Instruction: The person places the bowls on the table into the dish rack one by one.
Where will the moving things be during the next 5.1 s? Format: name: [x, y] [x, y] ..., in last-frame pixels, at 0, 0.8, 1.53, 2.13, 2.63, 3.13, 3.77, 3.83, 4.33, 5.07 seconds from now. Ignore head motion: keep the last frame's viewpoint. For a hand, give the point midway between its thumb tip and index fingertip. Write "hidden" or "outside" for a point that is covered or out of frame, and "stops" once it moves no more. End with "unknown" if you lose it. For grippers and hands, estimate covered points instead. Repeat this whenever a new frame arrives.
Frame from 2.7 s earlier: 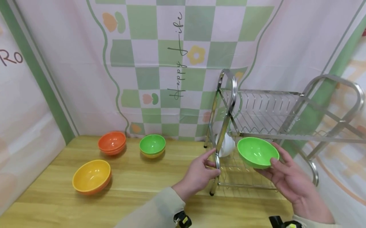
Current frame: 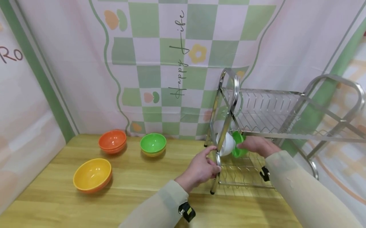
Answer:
left hand: [228, 158] [227, 158] [227, 159] [227, 158] [227, 157] [226, 156] [205, 161] [203, 162] [168, 163] [76, 163]

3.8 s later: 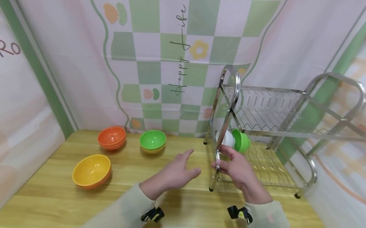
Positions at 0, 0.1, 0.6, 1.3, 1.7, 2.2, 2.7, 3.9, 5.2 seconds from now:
yellow plastic bowl: [92, 170] [92, 170] [92, 170] [92, 170] [92, 170] [92, 170] [90, 172] [88, 166] [99, 161]
left hand: [205, 158] [203, 160] [168, 160] [75, 159] [76, 165] [84, 168] [85, 167] [83, 157] [93, 152]

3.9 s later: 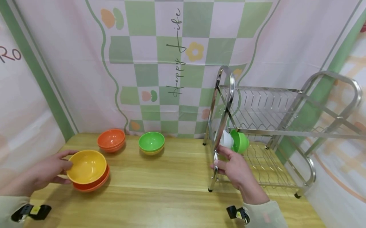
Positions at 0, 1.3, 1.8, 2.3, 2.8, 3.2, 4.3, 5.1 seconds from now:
yellow plastic bowl: [86, 167] [97, 163] [109, 162] [125, 164] [140, 163] [148, 165] [163, 166] [165, 167]
left hand: [82, 159] [91, 154] [103, 153] [119, 154] [135, 154] [144, 155] [158, 157] [160, 158]
right hand: [223, 153] [223, 153] [223, 153] [223, 153] [223, 153] [223, 153] [223, 153] [219, 160]

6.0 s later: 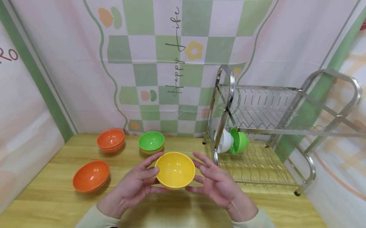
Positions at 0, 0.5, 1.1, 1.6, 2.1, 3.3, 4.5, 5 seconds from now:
yellow plastic bowl: [175, 170] [179, 172] [183, 171] [186, 171] [194, 169] [256, 147] [264, 141] [260, 143]
left hand: [170, 160] [173, 162] [177, 161] [180, 161] [185, 158] [221, 153] stops
right hand: [203, 160] [202, 160] [201, 163] [205, 162] [213, 159] [277, 142] [280, 133] unknown

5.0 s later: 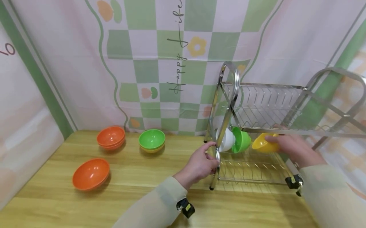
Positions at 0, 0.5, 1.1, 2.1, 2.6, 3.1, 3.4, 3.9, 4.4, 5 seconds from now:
yellow plastic bowl: [264, 143] [260, 143] [254, 142] [254, 142] [255, 142] stops
left hand: [226, 153] [226, 152] [227, 153] [227, 153] [227, 153] [227, 153] [227, 153] [227, 153] [221, 150] [197, 160]

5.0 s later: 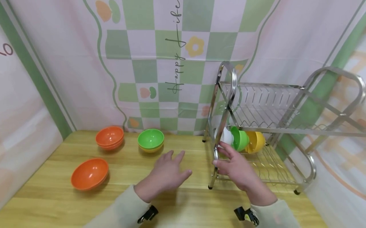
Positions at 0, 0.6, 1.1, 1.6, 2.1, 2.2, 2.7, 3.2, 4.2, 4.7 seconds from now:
left hand: [195, 160] [179, 160] [160, 160] [115, 153] [83, 158] [80, 159] [80, 167] [81, 170] [86, 172] [87, 173]

